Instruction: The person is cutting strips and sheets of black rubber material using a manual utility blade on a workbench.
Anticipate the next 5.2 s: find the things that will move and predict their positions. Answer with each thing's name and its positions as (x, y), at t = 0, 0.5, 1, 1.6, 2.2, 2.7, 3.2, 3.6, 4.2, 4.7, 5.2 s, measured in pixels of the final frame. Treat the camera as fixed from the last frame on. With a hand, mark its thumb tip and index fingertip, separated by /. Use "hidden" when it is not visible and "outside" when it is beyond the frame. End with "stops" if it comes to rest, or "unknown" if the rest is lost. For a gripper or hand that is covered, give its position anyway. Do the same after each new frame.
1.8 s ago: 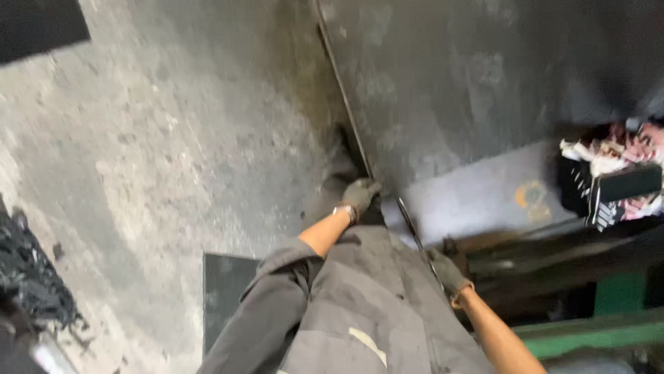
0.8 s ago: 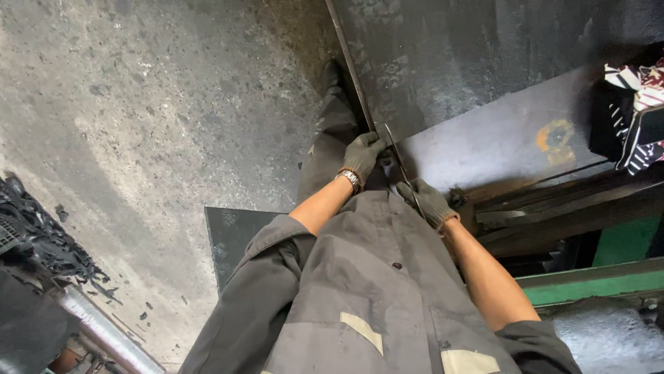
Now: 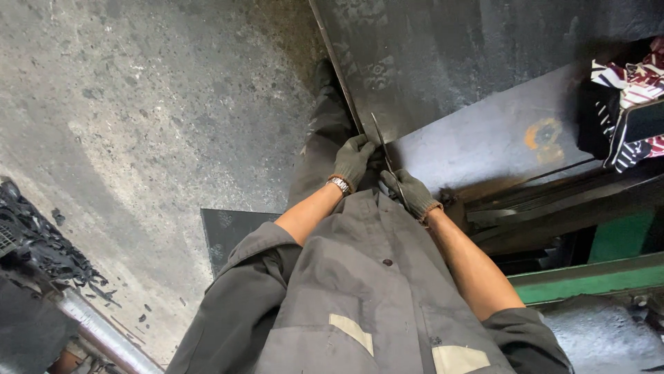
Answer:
large metal shears: (388, 161) (383, 157) (381, 158) (380, 157) (372, 145) (367, 144) (368, 145) (363, 122) (359, 124) (361, 129) (366, 111)
long black rubber strip: hidden hidden hidden hidden (366, 145) (361, 142) (362, 142) (356, 125) (356, 128) (355, 125) (364, 127)
left hand: (372, 144)/(370, 137) (363, 127)/(347, 113) (362, 126)/(345, 106) (365, 131)/(347, 112) (358, 123)/(340, 103) (352, 108)/(334, 91) (352, 115)/(337, 97) (355, 119)/(342, 104) (343, 95)/(327, 75) (345, 92)/(331, 77) (359, 110)/(345, 92)
right hand: (382, 174)/(389, 186) (377, 174)/(389, 184) (376, 180)/(389, 182) (373, 179)/(388, 181) (363, 163)/(374, 173) (364, 166)/(375, 169) (365, 167)/(379, 172) (362, 147)/(372, 152) (359, 147)/(372, 157) (365, 148)/(377, 153) (374, 135)/(377, 136)

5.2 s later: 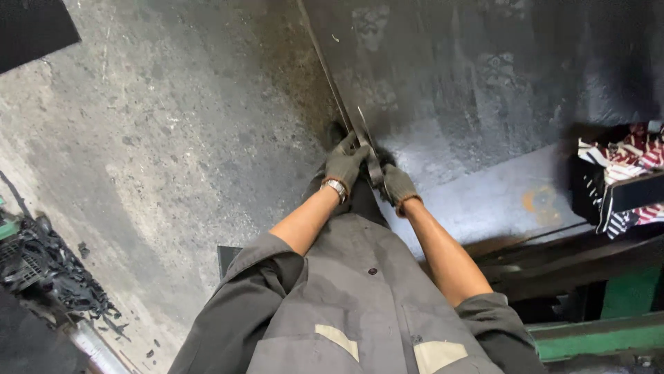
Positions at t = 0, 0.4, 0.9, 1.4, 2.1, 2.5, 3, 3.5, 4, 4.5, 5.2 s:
large metal shears: (373, 150) (372, 153) (377, 160) (380, 157) (367, 154) (367, 156) (367, 159) (361, 145) (361, 147) (361, 146) (358, 133)
long black rubber strip: (371, 164) (374, 172) (378, 175) (380, 173) (370, 176) (368, 174) (364, 172) (358, 156) (357, 161) (356, 153) (355, 148)
left hand: (367, 149)/(355, 133) (360, 134)/(345, 116) (365, 139)/(350, 121) (371, 143)/(358, 127) (358, 138)/(342, 122) (354, 137)/(339, 120) (354, 141)/(339, 125) (354, 146)/(341, 129) (345, 118)/(329, 100) (346, 119)/(332, 104) (341, 101)/(328, 89)
right hand: (380, 172)/(384, 173) (381, 183)/(384, 185) (378, 188)/(390, 193) (387, 181)/(385, 189) (373, 181)/(380, 186) (372, 182)/(379, 186) (365, 178)/(378, 191) (360, 179)/(362, 175) (360, 174)/(370, 175) (357, 172)/(372, 174) (360, 161)/(370, 162)

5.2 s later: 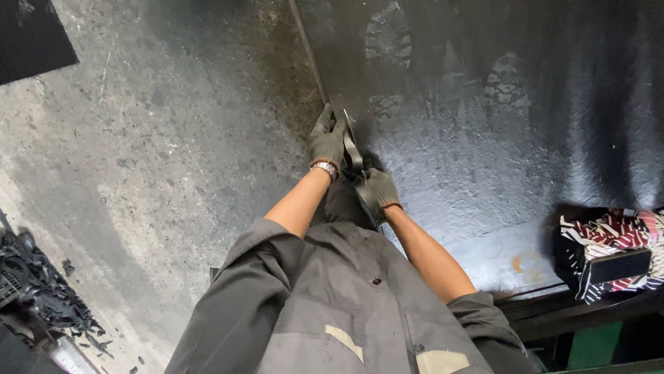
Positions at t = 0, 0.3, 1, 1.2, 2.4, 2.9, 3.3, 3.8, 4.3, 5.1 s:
large metal shears: (356, 149) (355, 152) (357, 135) (357, 135) (367, 153) (364, 160) (367, 172) (367, 165) (366, 168) (365, 163)
long black rubber strip: (354, 161) (350, 159) (350, 155) (349, 151) (362, 169) (360, 174) (361, 181) (363, 184) (364, 180) (361, 177)
left hand: (342, 116)/(329, 105) (342, 118)/(328, 105) (349, 128)/(337, 111) (346, 115)/(333, 99) (360, 139)/(350, 122) (353, 134)/(343, 116) (356, 143)/(347, 133) (362, 161)/(352, 151) (355, 144)/(349, 136) (356, 142)/(347, 137)
right hand: (357, 176)/(366, 177) (357, 176)/(367, 178) (355, 160)/(362, 160) (354, 157)/(367, 161) (361, 170)/(376, 174) (366, 180)/(373, 183) (364, 188)/(378, 194) (356, 192)/(373, 191) (364, 190)/(375, 192) (368, 179)/(373, 181)

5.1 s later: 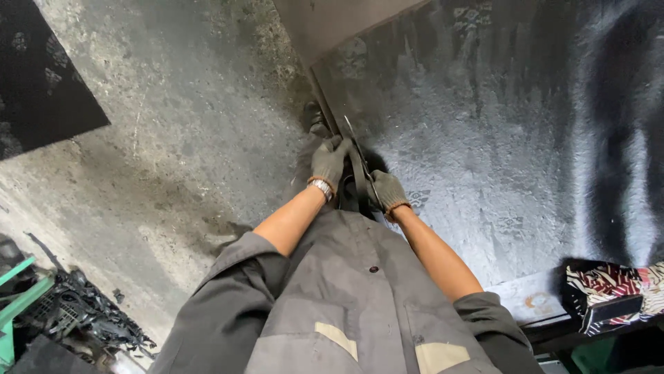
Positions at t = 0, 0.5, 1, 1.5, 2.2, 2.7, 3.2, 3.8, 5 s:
large metal shears: (362, 161) (361, 159) (356, 151) (358, 151) (356, 135) (355, 140) (357, 143) (357, 139) (373, 143)
long black rubber strip: (358, 175) (359, 175) (352, 172) (350, 162) (351, 157) (350, 152) (348, 149) (353, 156) (339, 162)
left hand: (349, 140)/(341, 137) (348, 135)/(341, 135) (351, 147)/(348, 147) (340, 117)/(336, 118) (346, 126)/(345, 128) (335, 104)/(334, 106) (336, 112)/(338, 112) (339, 106)/(335, 109) (331, 125)/(330, 124)
right hand: (366, 178)/(372, 179) (362, 176)/(373, 183) (354, 174)/(367, 175) (357, 172)/(371, 174) (352, 159)/(369, 162) (356, 162)/(370, 165) (355, 164)/(371, 171) (358, 163)/(371, 166) (374, 166)/(390, 166)

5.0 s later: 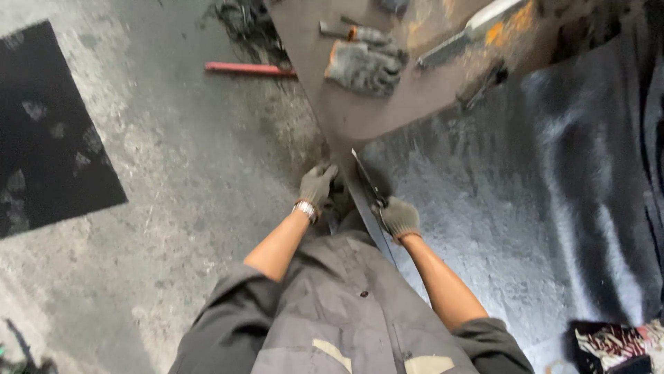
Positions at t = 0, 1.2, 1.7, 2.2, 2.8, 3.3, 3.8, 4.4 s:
large metal shears: (370, 185) outside outside outside outside outside (350, 116) (377, 207)
long black rubber strip: (340, 195) (359, 68) outside outside outside outside (432, 3) (432, 3)
green-handled scissors: hidden (380, 14) (380, 14) (380, 14) (380, 14) (359, 34) (334, 122) (322, 37)
left hand: (335, 165)/(333, 165) (351, 94)/(354, 88) (260, 62)/(262, 68) outside outside (277, 15)/(273, 22) (281, 140)/(280, 139) (272, 186)/(274, 188)
right hand: (372, 204)/(386, 206) (389, 19)/(382, 10) outside outside outside outside (345, 119)/(352, 111) (391, 212)/(403, 205)

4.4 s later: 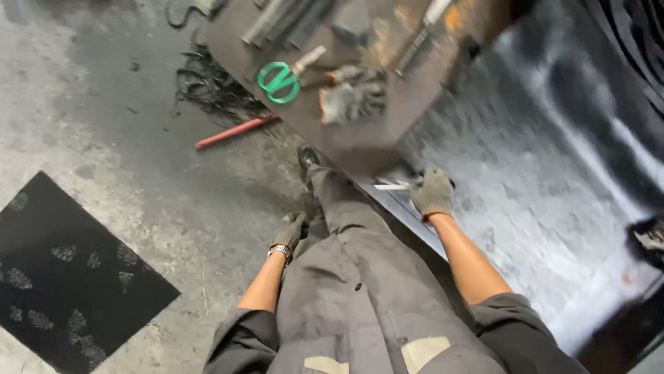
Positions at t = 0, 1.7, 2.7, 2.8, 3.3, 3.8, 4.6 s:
large metal shears: (399, 186) (431, 186) (415, 242) (410, 241) (395, 234) (390, 230) (380, 224)
left hand: (304, 214)/(307, 216) (379, 227)/(377, 232) (377, 215)/(374, 217) (373, 213)/(372, 214) (366, 210)/(361, 209) (366, 211)/(362, 212) (361, 209)/(361, 211)
right hand: (413, 184)/(420, 173) (457, 207)/(460, 204) (420, 261)/(441, 272) (413, 260)/(431, 271) (396, 247)/(410, 258) (392, 252)/(401, 246) (377, 234)/(397, 244)

